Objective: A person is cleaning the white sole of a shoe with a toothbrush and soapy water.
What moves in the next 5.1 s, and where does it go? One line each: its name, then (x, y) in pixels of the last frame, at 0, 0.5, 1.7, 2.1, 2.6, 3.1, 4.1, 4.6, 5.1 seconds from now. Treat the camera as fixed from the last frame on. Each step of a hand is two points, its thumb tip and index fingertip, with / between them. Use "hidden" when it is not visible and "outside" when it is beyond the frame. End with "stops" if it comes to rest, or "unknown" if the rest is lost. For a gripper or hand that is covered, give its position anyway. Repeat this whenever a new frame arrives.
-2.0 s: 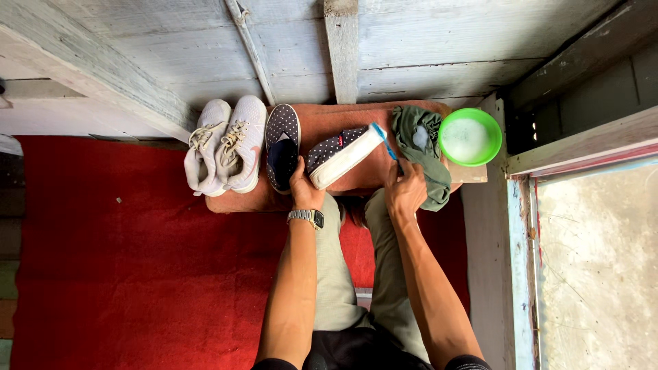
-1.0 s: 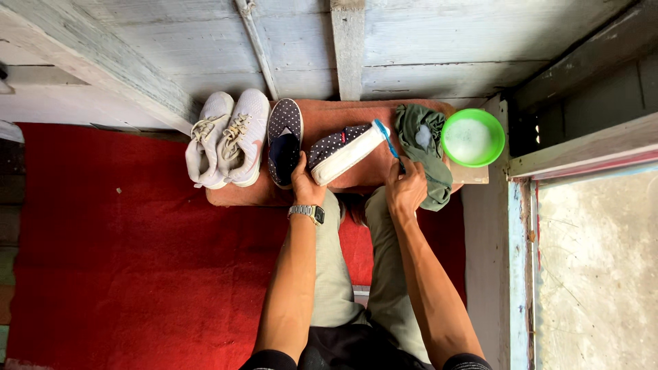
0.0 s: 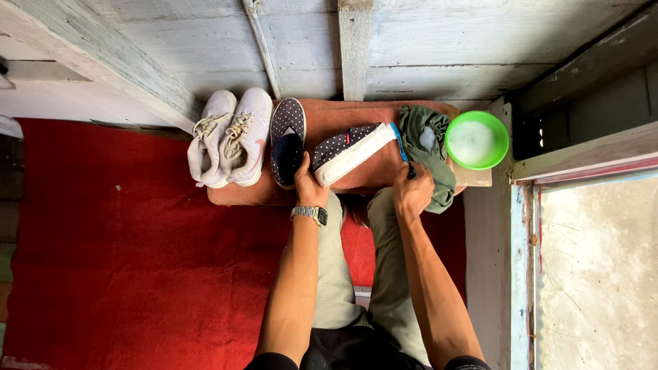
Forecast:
blue toothbrush: (401, 148) (398, 148) (397, 154) (399, 153) (395, 156) (384, 160) (381, 162) (390, 160) (392, 160)
right hand: (405, 165)/(407, 164) (404, 164)/(407, 163) (403, 167)/(404, 167) (401, 170)/(403, 169) (402, 171)/(403, 170) (397, 174)/(399, 173) stops

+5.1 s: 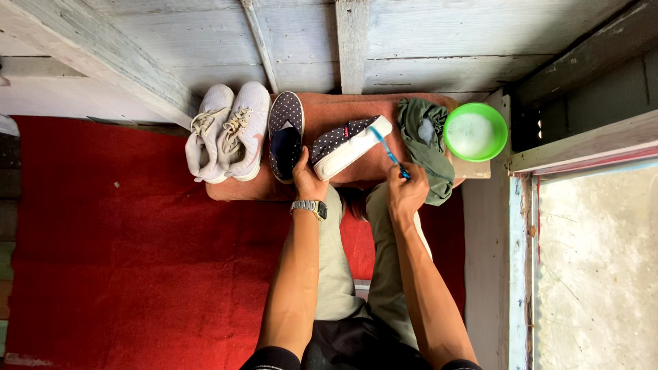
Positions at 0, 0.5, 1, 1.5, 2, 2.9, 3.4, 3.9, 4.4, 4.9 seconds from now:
blue toothbrush: (390, 153) (382, 155) (378, 157) (389, 155) (371, 162) (370, 163) (371, 164) (380, 159) (365, 168) (382, 161)
right hand: (395, 168)/(397, 169) (393, 170)/(394, 170) (389, 171)/(392, 170) (396, 170)/(397, 169) (384, 175)/(386, 174) (384, 175)/(384, 173) (381, 175)/(383, 174) (388, 174)/(389, 173) (379, 179)/(382, 177) (388, 176)/(391, 174)

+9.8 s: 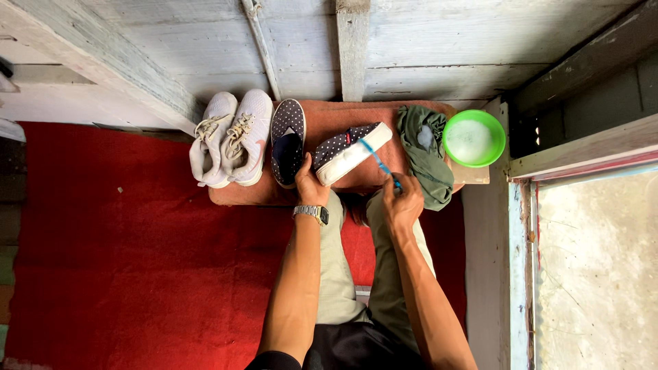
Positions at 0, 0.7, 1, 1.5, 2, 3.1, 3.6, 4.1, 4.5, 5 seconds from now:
blue toothbrush: (380, 163) (385, 163) (389, 164) (368, 171) (385, 165) (368, 172) (382, 168) (379, 166) (376, 169) (376, 172)

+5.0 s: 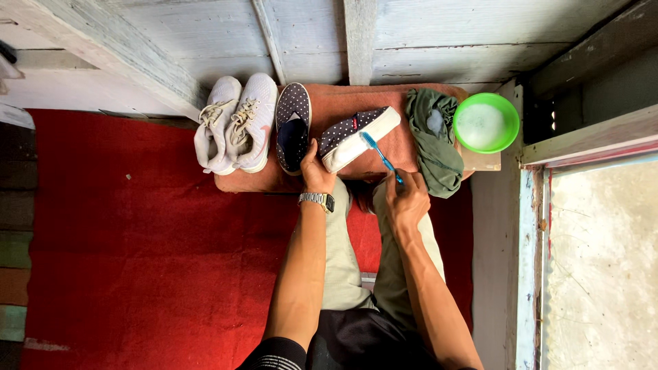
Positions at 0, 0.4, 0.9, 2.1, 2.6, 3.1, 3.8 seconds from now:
blue toothbrush: (383, 158) (381, 158) (356, 170) (392, 147) (404, 135) (450, 135) (472, 139)
right hand: (389, 174)/(393, 173) (388, 173)/(391, 173) (370, 180)/(373, 179) (398, 160)/(401, 160) (408, 150)/(409, 149) (449, 154)/(447, 153) (476, 158)/(476, 155)

